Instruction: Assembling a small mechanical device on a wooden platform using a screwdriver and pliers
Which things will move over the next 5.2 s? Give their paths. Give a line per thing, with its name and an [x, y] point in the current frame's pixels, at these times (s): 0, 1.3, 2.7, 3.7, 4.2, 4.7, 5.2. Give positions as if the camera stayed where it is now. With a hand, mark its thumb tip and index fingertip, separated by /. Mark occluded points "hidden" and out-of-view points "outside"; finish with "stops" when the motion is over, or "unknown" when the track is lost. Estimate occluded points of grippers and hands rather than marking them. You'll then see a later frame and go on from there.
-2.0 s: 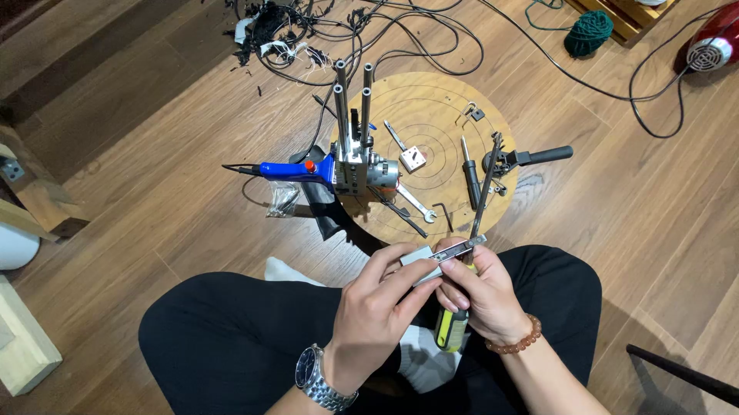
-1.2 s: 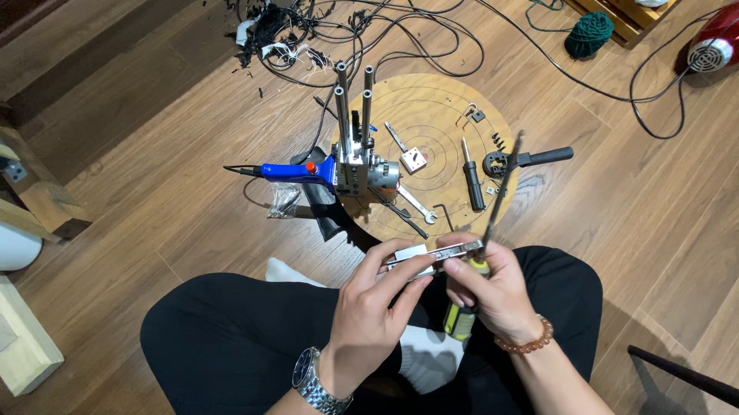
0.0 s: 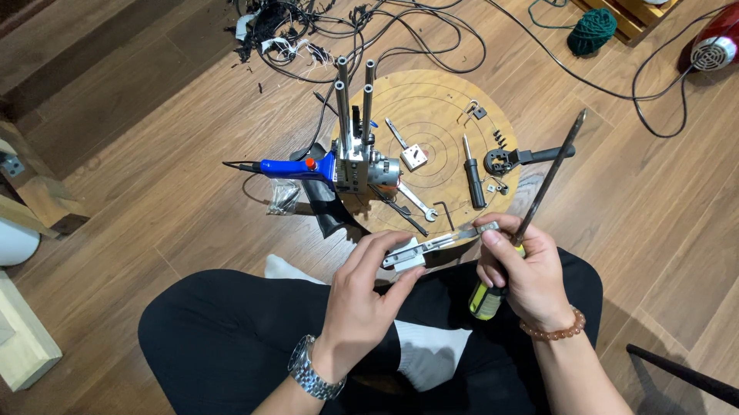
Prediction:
long screwdriver with yellow and black handle: [522, 229] [491, 213] [496, 207] [491, 231] [482, 236] [433, 251] [430, 255]
silver slotted slider block: [405, 255] [357, 248] [362, 232] [373, 268] [377, 285] [378, 273] [379, 269]
thin bent metal linkage arm: [462, 235] [446, 227] [451, 219] [433, 253] [427, 256] [409, 264] [404, 262]
left hand: [418, 268]/[410, 237] [371, 258]/[362, 230] [375, 244]/[368, 232] [380, 244]/[376, 251] [376, 294]/[374, 289] [386, 280]/[393, 265] [390, 275]/[397, 258]
right hand: [486, 233]/[475, 226] [463, 217]/[463, 205] [466, 214]/[475, 205] [459, 232]/[467, 223] [457, 241]/[461, 231] [412, 272]/[412, 262] [408, 270]/[408, 259]

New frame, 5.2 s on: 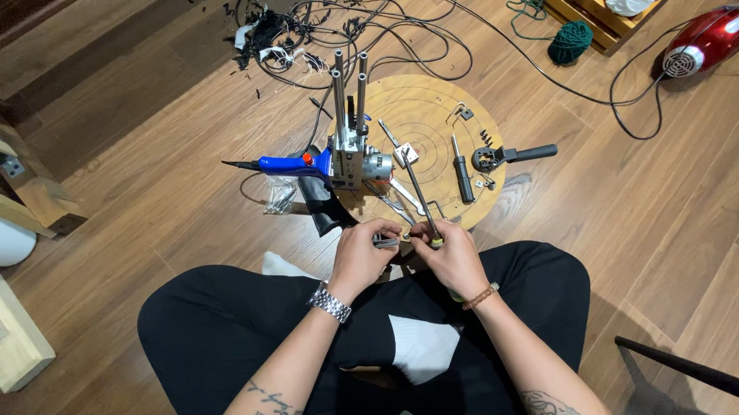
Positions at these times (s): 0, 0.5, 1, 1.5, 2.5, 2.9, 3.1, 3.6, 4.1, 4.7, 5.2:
long screwdriver with yellow and black handle: [432, 228] [424, 231] [454, 220] [454, 222] [478, 217] [482, 219] [493, 220] [468, 225] stops
silver slotted slider block: [385, 242] [388, 241] [387, 240] [389, 239] [396, 243] [396, 242] [382, 235] [390, 237] [391, 241] [389, 244] [400, 239]
thin bent metal linkage arm: [408, 235] [410, 233] [418, 228] [419, 229] [426, 226] [430, 228] [427, 222] [441, 226] [444, 230] stops
left hand: [396, 247]/[401, 232] [398, 239]/[402, 229] [404, 240]/[408, 229] [411, 239]/[413, 227] [409, 245]/[406, 230] [411, 237]/[410, 235] [406, 232]/[408, 228] [420, 233]/[420, 227] [422, 239]/[423, 229] [421, 241]/[428, 228] [417, 255]/[408, 221]
right hand: [412, 242]/[411, 233] [407, 241]/[406, 234] [421, 233]/[426, 227] [418, 236]/[421, 225] [445, 226]/[450, 217] [447, 228]/[452, 220] [454, 225]/[460, 215] [433, 234]/[434, 227] [434, 242]/[431, 227] [433, 243]/[429, 228] [441, 240]/[438, 228]

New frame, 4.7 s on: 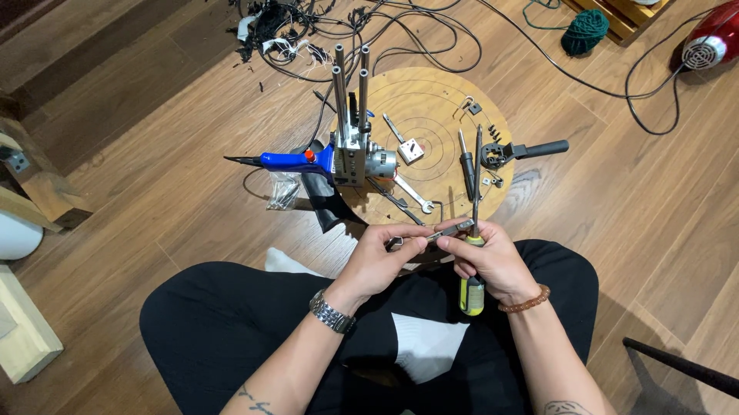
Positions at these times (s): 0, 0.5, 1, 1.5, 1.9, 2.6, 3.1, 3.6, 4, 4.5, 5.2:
silver slotted slider block: [394, 243] [405, 237] [412, 246] [406, 253] [403, 256] [407, 259] [409, 264] [410, 276] [411, 276] [411, 277] [422, 268]
thin bent metal linkage arm: [451, 229] [455, 232] [446, 237] [443, 242] [441, 243] [438, 244] [438, 247] [433, 251] [433, 251] [434, 251] [429, 237]
left hand: [427, 240]/[434, 227] [422, 255]/[414, 220] [413, 253]/[421, 233] [419, 255]/[423, 245] [418, 258]/[416, 252] [417, 263]/[416, 258] [419, 265]/[417, 260] [410, 260]/[419, 257] [410, 263]/[420, 257] [410, 261]/[422, 258] [418, 260]/[425, 242]
right hand: [439, 242]/[436, 226] [447, 239]/[445, 227] [437, 245]/[440, 232] [436, 249]/[441, 238] [438, 254]/[439, 241] [454, 240]/[454, 230] [457, 245]/[452, 228] [450, 248]/[445, 230] [449, 248]/[445, 230] [453, 249]/[449, 225] [445, 247]/[447, 236]

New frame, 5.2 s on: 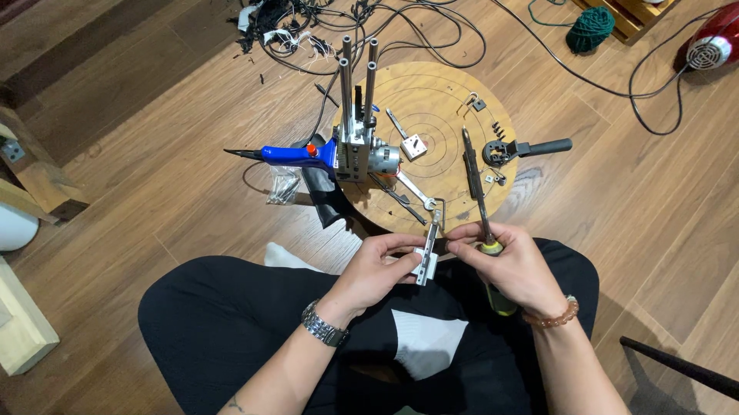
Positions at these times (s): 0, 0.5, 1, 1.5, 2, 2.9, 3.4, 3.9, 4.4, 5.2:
long screwdriver with yellow and black handle: [487, 233] [467, 237] [468, 239] [478, 243] [476, 247] [455, 276] [458, 273] [461, 280] [484, 267] [496, 266]
silver slotted slider block: [425, 265] [429, 271] [427, 270] [427, 268] [415, 270] [412, 271] [410, 272] [410, 277] [411, 280] [414, 289]
thin bent metal linkage arm: [432, 234] [433, 234] [429, 233] [430, 233] [428, 240] [432, 246] [433, 248] [434, 250] [438, 256] [440, 271]
left hand: [421, 257]/[428, 239] [426, 261]/[430, 242] [425, 261]/[429, 241] [422, 261]/[429, 242] [416, 269]/[419, 249] [414, 279]/[434, 270] [415, 282]/[428, 270] [419, 285]/[427, 271] [414, 287]/[430, 275] [417, 294]/[433, 283]
right hand: [448, 245]/[450, 234] [433, 250]/[432, 244] [434, 249]/[433, 243] [440, 253]/[439, 243] [442, 257]/[437, 249] [432, 279]/[427, 270] [429, 280]/[426, 264] [432, 283]/[422, 267] [439, 283]/[441, 264] [449, 285]/[452, 253]

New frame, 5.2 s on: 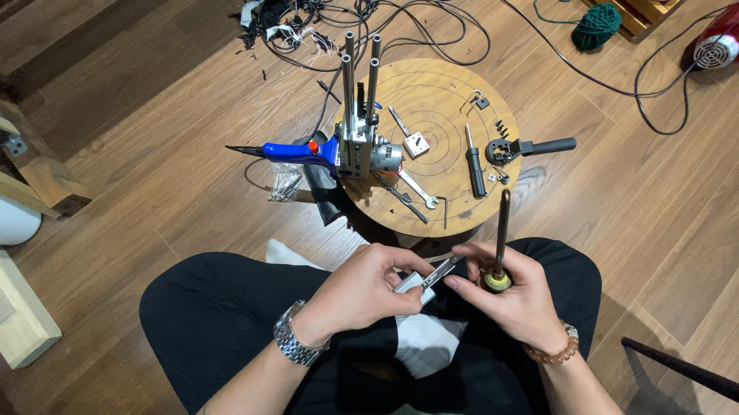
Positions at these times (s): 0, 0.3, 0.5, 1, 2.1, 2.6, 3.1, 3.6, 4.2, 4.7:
long screwdriver with yellow and black handle: [498, 266] [474, 293] [472, 293] [470, 296] [514, 256] [495, 248] [412, 225] [394, 212] [437, 243] [457, 262]
silver slotted slider block: [415, 288] [413, 287] [414, 288] [413, 291] [403, 288] [385, 281] [349, 271] [343, 280] [367, 280] [388, 278]
thin bent metal linkage arm: [441, 271] [446, 265] [447, 266] [447, 267] [436, 268] [412, 259] [371, 246] [368, 252] [393, 253] [415, 249]
left hand: [418, 293]/[434, 282] [416, 296]/[433, 283] [419, 299]/[432, 286] [422, 306]/[437, 287] [408, 297]/[427, 258] [387, 288]/[402, 246] [355, 276]/[352, 245] [349, 284]/[343, 258] [372, 286]/[367, 261] [392, 285]/[387, 264]
right hand: [450, 284]/[453, 252] [438, 296]/[437, 281] [439, 294]/[433, 279] [442, 297]/[427, 283] [468, 259]/[467, 252] [457, 247]/[455, 238] [402, 231]/[399, 227] [396, 221]/[392, 211] [403, 256]/[405, 260] [415, 271]/[421, 261]

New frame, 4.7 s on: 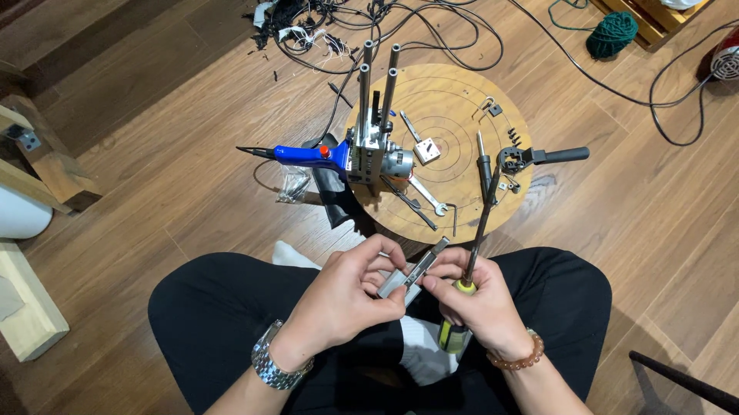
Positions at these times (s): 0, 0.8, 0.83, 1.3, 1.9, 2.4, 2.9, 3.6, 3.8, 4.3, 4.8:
long screwdriver with yellow and black handle: [469, 272] [467, 270] [468, 269] [478, 274] [483, 274] [480, 265] [494, 244] [483, 242] [490, 226] [478, 242] [453, 250]
silver slotted slider block: [400, 287] [409, 304] [409, 304] [410, 303] [405, 293] [411, 304] [404, 291] [418, 315] [425, 312] [412, 314] [416, 301]
thin bent metal linkage arm: [428, 259] [444, 280] [444, 280] [443, 278] [431, 265] [443, 279] [432, 265] [451, 303] [461, 300] [446, 303] [446, 291]
left hand: [404, 294]/[400, 274] [413, 314]/[418, 278] [413, 314]/[418, 279] [414, 310]/[424, 289] [411, 297]/[420, 280] [415, 309]/[435, 279] [409, 297]/[421, 274] [419, 323]/[434, 306] [428, 320]/[444, 306] [411, 320]/[427, 308] [419, 306]/[432, 296]
right hand: [426, 280]/[432, 270] [429, 294]/[423, 261] [429, 295]/[423, 261] [429, 295]/[429, 261] [438, 283]/[436, 266] [445, 269]/[435, 265] [456, 249]/[451, 240] [453, 235]/[446, 226] [462, 222]/[455, 210] [498, 194]/[490, 183] [443, 227]/[434, 217]

